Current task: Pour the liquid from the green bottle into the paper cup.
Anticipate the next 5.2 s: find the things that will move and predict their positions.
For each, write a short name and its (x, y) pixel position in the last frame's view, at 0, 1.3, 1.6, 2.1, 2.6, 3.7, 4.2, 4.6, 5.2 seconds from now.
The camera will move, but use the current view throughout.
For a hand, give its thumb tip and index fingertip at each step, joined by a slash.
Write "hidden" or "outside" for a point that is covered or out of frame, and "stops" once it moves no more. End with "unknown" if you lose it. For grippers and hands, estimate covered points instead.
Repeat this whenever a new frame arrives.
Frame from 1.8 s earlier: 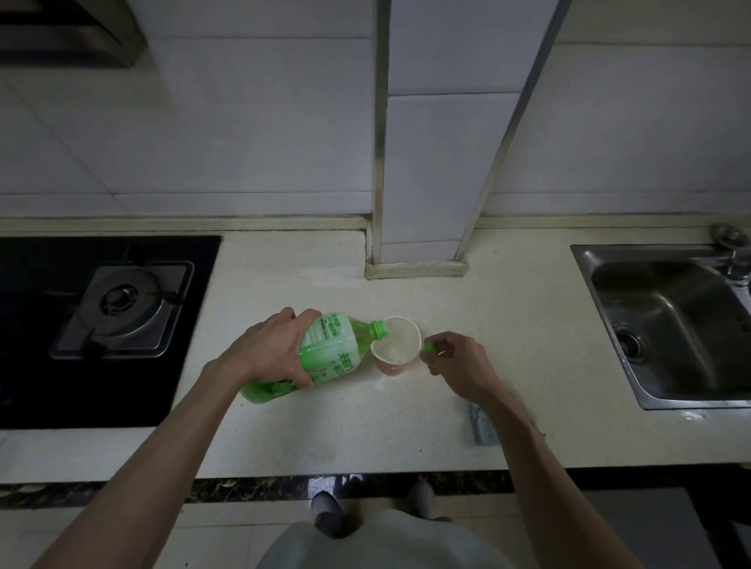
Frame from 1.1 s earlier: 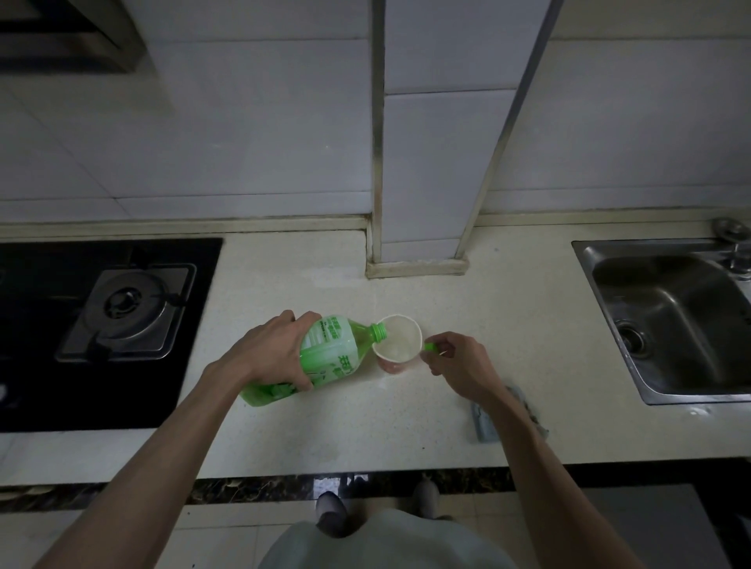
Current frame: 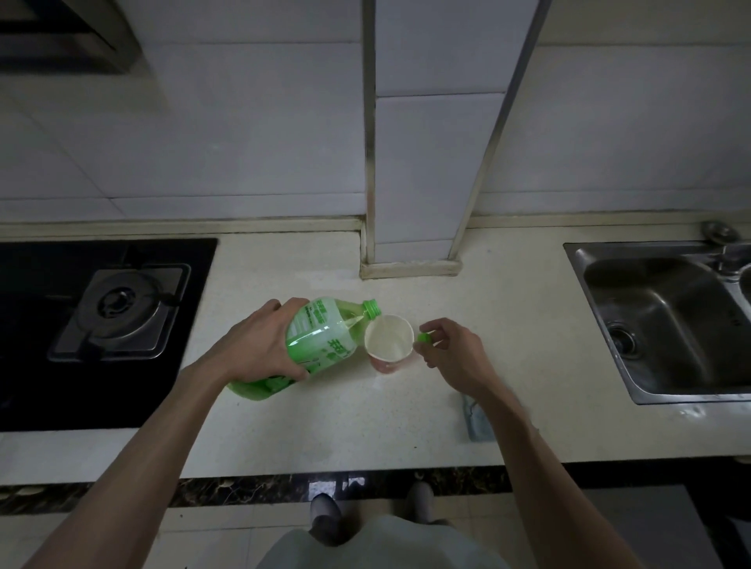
large green drink bottle: (303, 345) (285, 361) (283, 348) (252, 373) (259, 357) (194, 383) (251, 369) (294, 318) (317, 338)
green bottle cap: (424, 339) (331, 261) (352, 245) (299, 275) (300, 286) hidden (245, 259) (336, 229) (387, 257)
left hand: (311, 375)/(311, 302) (281, 418)/(297, 315) (293, 399)/(290, 300) (269, 421)/(257, 322) (275, 413)/(243, 318) (205, 438)/(189, 327) (247, 436)/(252, 319) (326, 371)/(274, 281) (331, 385)/(313, 286)
right hand: (417, 342)/(421, 330) (338, 273)/(311, 242) (301, 226)/(348, 261) (282, 271)/(308, 282) (292, 240)/(263, 284) (140, 246)/(162, 297) (188, 266)/(203, 305) (291, 218)/(278, 268) (374, 236)/(414, 279)

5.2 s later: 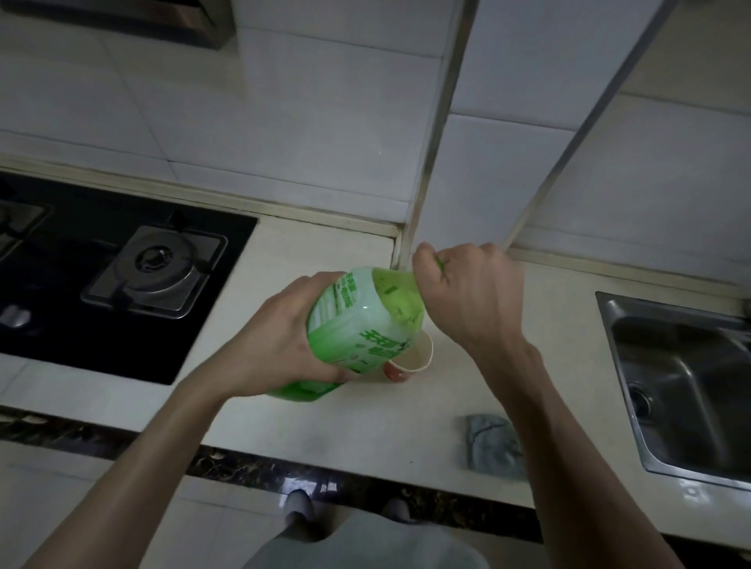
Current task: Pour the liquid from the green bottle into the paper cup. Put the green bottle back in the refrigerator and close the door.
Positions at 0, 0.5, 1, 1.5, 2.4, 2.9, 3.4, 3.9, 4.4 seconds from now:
large green drink bottle: (352, 330) (394, 362) (422, 361) (323, 391) outside outside hidden hidden hidden
green bottle cap: (439, 265) (469, 296) (401, 295) (331, 294) outside hidden hidden hidden hidden
left hand: (357, 379)/(358, 280) (401, 405)/(401, 320) (429, 399)/(408, 328) (361, 432)/(294, 360) outside unknown
right hand: (429, 243)/(461, 292) (451, 272)/(495, 313) (474, 290)/(481, 321) (397, 352)/(374, 358) outside outside unknown

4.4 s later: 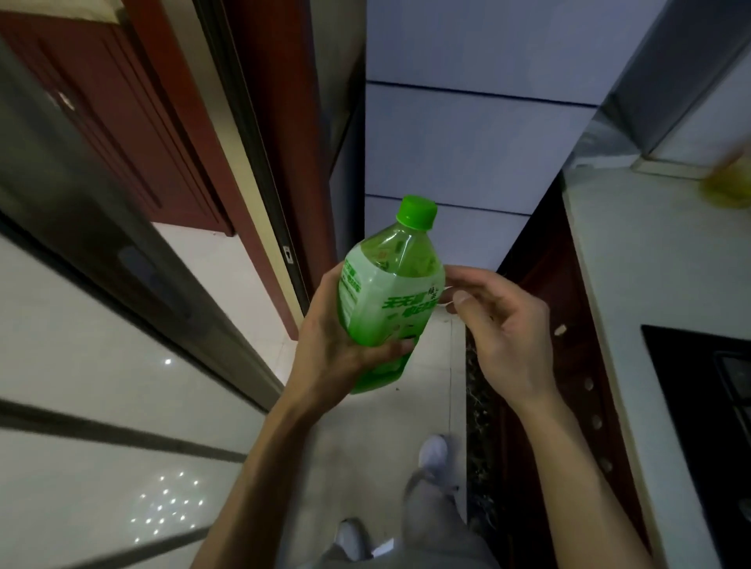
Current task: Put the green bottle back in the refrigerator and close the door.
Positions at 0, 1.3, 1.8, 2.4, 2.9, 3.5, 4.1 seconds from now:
large green drink bottle: (391, 299) (385, 80) (372, 67) (374, 84) (379, 140) (431, 146) (497, 158)
green bottle cap: (417, 212) (384, 16) (360, 0) (347, 12) (350, 65) (438, 65) (524, 80)
upper refrigerator door: (499, 45) (499, 45) outside outside (491, 10) (607, 45) (717, 75)
left hand: (408, 344)/(362, 269) (409, 95)/(363, 74) (397, 71)/(355, 63) (408, 88)/(359, 83) (416, 149)/(363, 140) (455, 175)/(411, 135) (512, 194)/(482, 141)
right hand: (461, 293)/(446, 268) (406, 17)/(395, 27) outside (365, 9)/(368, 4) (412, 95)/(427, 109) (500, 133)/(499, 141) (553, 146)/(564, 119)

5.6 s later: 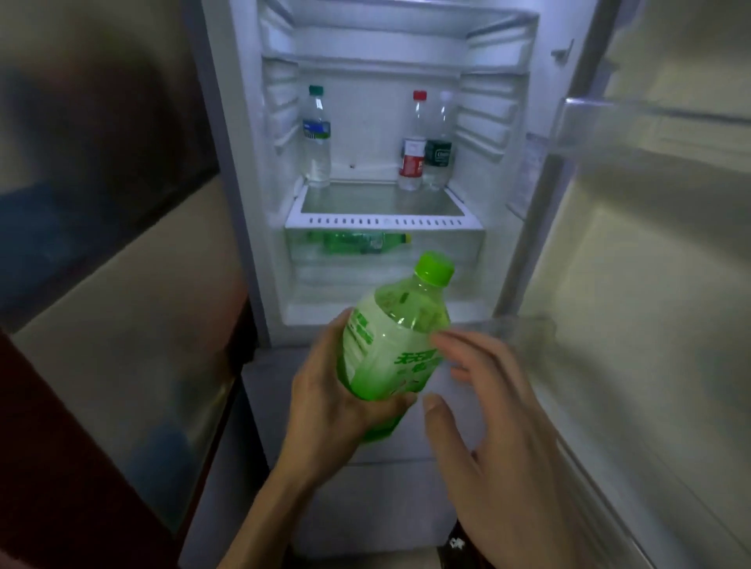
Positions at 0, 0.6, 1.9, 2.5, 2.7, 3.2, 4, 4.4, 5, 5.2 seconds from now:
large green drink bottle: (393, 346) (385, 189) (389, 187) (383, 191) stops
green bottle cap: (434, 270) (453, 168) (435, 190) stops
upper refrigerator door: (651, 293) (651, 293) (651, 293) (651, 293) (651, 293) (651, 293) (651, 293) (651, 293) outside outside
left hand: (418, 396)/(365, 312) (386, 224)/(382, 157) (395, 204)/(398, 167) (382, 198)/(380, 200) (384, 242)/(384, 243) (391, 387)/(380, 384) outside outside outside outside
right hand: (438, 393)/(432, 331) (405, 208)/(409, 179) (404, 204)/(410, 187) (427, 215)/(423, 212) (417, 246)/(418, 253) (413, 403)/(426, 410) outside outside outside outside

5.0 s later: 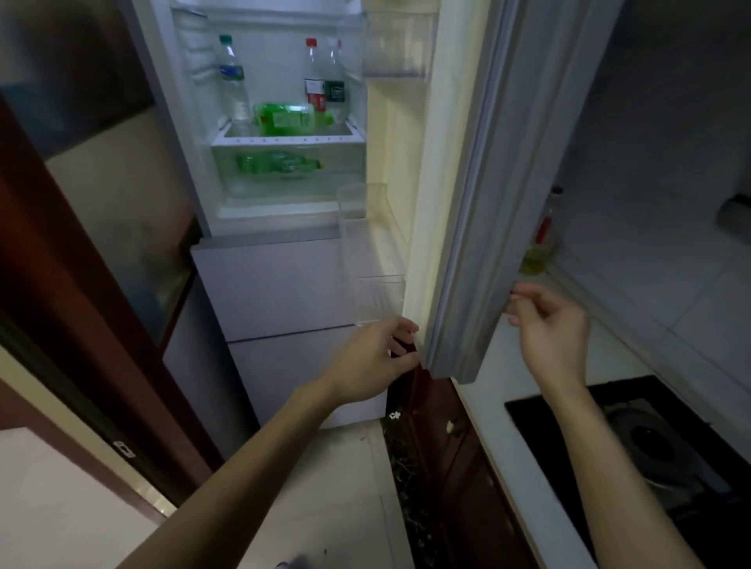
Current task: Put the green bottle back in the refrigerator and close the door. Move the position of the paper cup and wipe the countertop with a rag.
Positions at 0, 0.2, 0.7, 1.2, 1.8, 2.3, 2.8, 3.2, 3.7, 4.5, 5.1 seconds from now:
upper refrigerator door: (481, 176) (417, 173) (283, 134) (242, 91) (222, 76) (243, 73) (262, 95) (262, 95) (262, 95) hidden hidden
left hand: (416, 351)/(417, 326) (394, 344)/(388, 317) (282, 322)/(266, 287) (204, 285)/(198, 270) (177, 227)/(174, 214) (188, 210)/(175, 204) (217, 201)/(222, 198) (336, 244)/(336, 247) (522, 380)/(515, 377) outside outside
right hand: (520, 302)/(503, 288) (467, 288)/(449, 284) (326, 243)/(307, 245) (229, 213)/(219, 213) (218, 179)/(196, 142) (233, 178)/(209, 144) (268, 190)/(272, 195) (410, 272)/(413, 284) (594, 410)/(611, 429) outside unknown

